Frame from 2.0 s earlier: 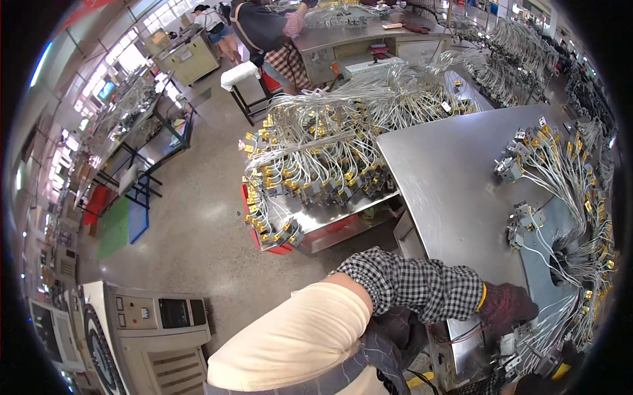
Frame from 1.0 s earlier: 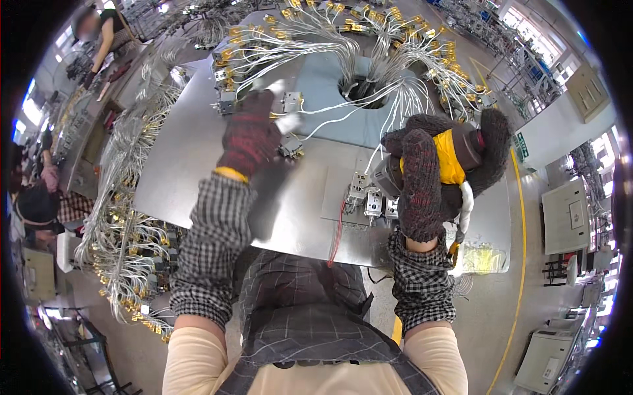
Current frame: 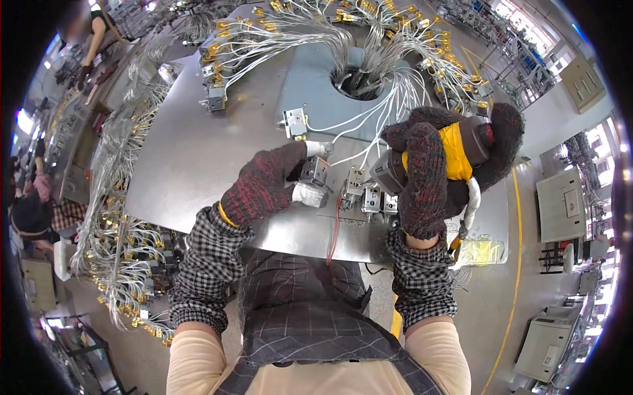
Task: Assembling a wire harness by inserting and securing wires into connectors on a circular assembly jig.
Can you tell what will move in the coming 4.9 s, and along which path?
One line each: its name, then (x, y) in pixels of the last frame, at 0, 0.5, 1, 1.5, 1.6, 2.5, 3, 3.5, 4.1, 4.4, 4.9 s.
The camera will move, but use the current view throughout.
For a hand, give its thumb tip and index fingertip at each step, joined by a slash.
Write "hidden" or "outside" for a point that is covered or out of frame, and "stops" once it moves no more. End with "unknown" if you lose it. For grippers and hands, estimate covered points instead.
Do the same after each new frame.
electric screwdriver with yellow tape: (445, 153) (459, 158) (440, 154) (451, 160) (479, 165) (441, 149) (438, 150) (450, 142) (468, 155) (463, 159) (459, 158)
metal connector block: (315, 172) (359, 182) (353, 184) (353, 184) hidden hidden hidden hidden hidden hidden hidden
metal connector block: hidden hidden (309, 177) (323, 177) (359, 176) (352, 178) (390, 211) stops
metal connector block: (295, 122) (295, 122) (295, 122) (295, 122) (295, 122) (295, 122) (294, 140) (328, 161) (349, 176) (343, 172) (347, 176)
left hand: (326, 192)/(327, 144) (357, 206)/(359, 162) (311, 194)/(319, 153) (319, 189)/(323, 154) (353, 201)/(349, 156) (353, 205)/(346, 166) (305, 155)/(315, 116) (342, 169)/(351, 144) (360, 205)/(359, 155) (352, 198)/(352, 153) (357, 207)/(351, 162)
right hand: (433, 125)/(502, 96) (467, 136)/(525, 118) (424, 124)/(495, 102) (450, 135)/(507, 111) (470, 138)/(519, 118) (454, 147)/(493, 106) (436, 122)/(440, 108) (439, 133)/(446, 109) (483, 133)/(482, 117) (482, 133)/(527, 115) (470, 138)/(526, 117)

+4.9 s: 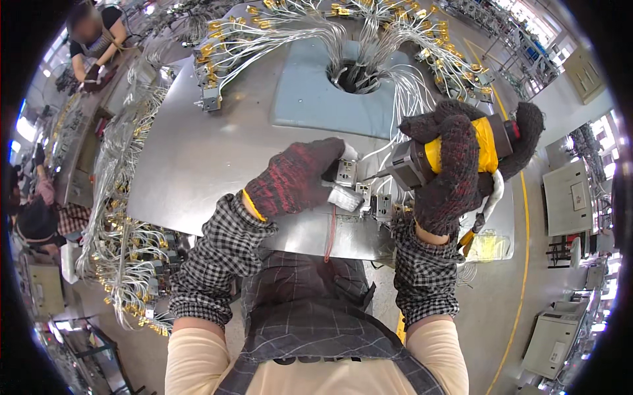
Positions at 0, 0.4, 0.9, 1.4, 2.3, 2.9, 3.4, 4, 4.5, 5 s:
electric screwdriver with yellow tape: (457, 150) (442, 150) (443, 146) (534, 219) (530, 204) (514, 169) (507, 137) (487, 155) (491, 142) (496, 144)
bundle of silver wires with yellow tags: (409, 97) (409, 97) (409, 97) (415, 151) (445, 195) (109, 335) (129, 310) (145, 271) (137, 260) (108, 219)
metal connector block: (344, 172) (353, 174) (357, 176) (324, 196) hidden hidden hidden hidden hidden hidden
left hand: (355, 203)/(349, 156) (360, 206)/(354, 156) (356, 207)/(355, 157) (387, 92)/(397, 106) (525, 129)/(515, 110) (74, 343)/(65, 319) (100, 325)/(98, 321) (134, 305)/(121, 313) (125, 283)/(113, 297) (109, 214)/(80, 207)
right hand: (467, 127)/(529, 104) (426, 119)/(512, 96) (395, 150)/(389, 116) (574, 225)/(583, 186) (536, 193)/(532, 186) (511, 137)/(501, 127) (529, 115)/(506, 104) (483, 119)/(496, 106) (507, 110)/(495, 92) (515, 121)/(505, 95)

